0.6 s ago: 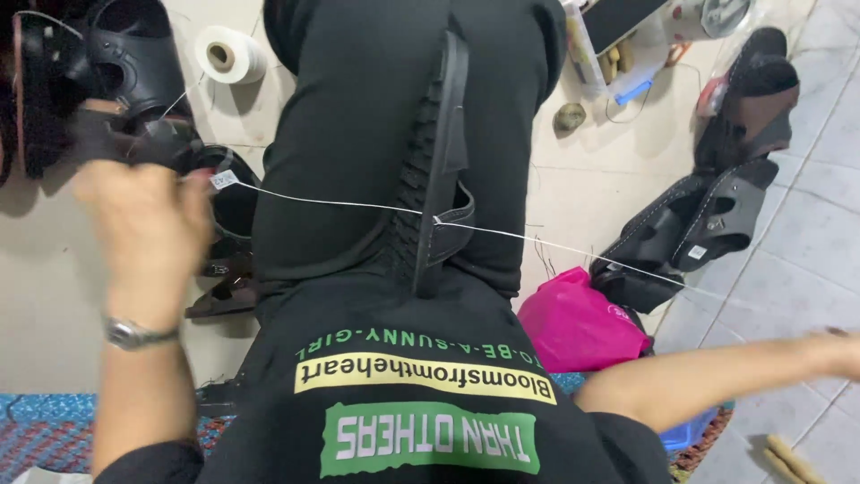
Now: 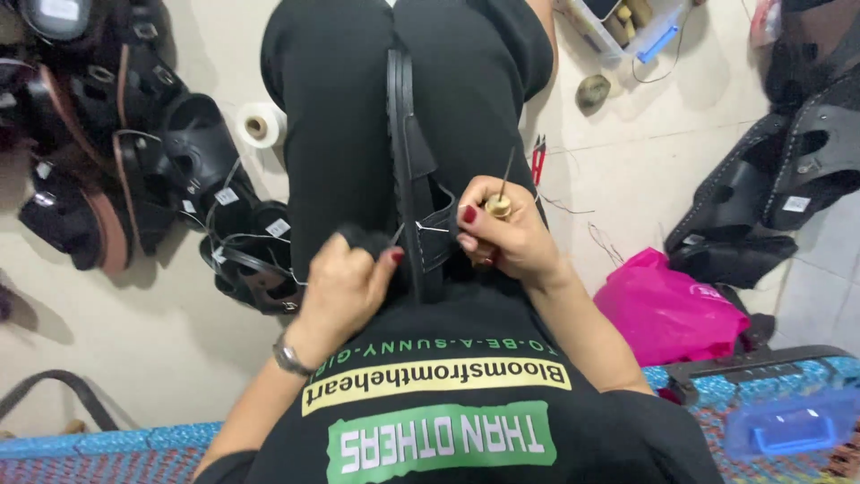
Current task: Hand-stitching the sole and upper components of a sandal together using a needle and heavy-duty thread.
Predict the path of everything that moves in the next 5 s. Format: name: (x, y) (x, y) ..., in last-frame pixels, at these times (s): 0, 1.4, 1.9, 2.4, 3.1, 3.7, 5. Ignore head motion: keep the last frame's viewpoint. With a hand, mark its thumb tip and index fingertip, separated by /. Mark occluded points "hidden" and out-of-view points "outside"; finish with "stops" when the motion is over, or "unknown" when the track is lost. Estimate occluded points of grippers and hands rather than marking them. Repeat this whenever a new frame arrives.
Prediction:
black sandal with treaded sole: (417, 175) (417, 163) (425, 168) (426, 174) (422, 164) (420, 157) (425, 166)
wooden-handled stitching awl: (499, 204) (488, 195) (476, 207) (447, 212) (449, 213) (502, 212) hidden
white heavy-duty thread: (423, 226) hidden (398, 226) (398, 226) (393, 232) (409, 219) (432, 217)
right hand: (464, 208)/(470, 220) (501, 219)/(462, 184) (479, 226)/(434, 198) (451, 231)/(415, 203) (455, 224)/(425, 204) (470, 253)/(473, 248) unknown

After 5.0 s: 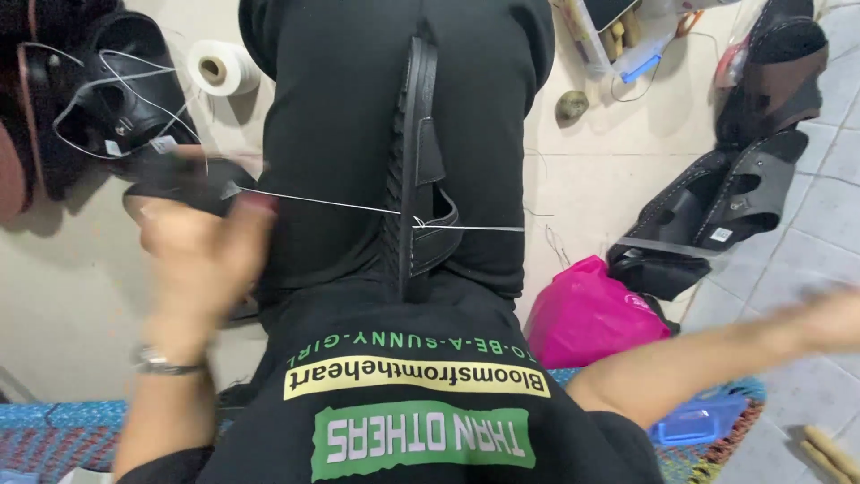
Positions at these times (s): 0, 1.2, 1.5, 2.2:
wooden-handled stitching awl: hidden (482, 216) (480, 215) (435, 220)
white heavy-duty thread: (418, 222) (396, 218) (396, 218) (392, 228)
left hand: (254, 206)/(251, 174) (351, 237)/(317, 118) (397, 254)/(408, 132) (358, 253)/(367, 227)

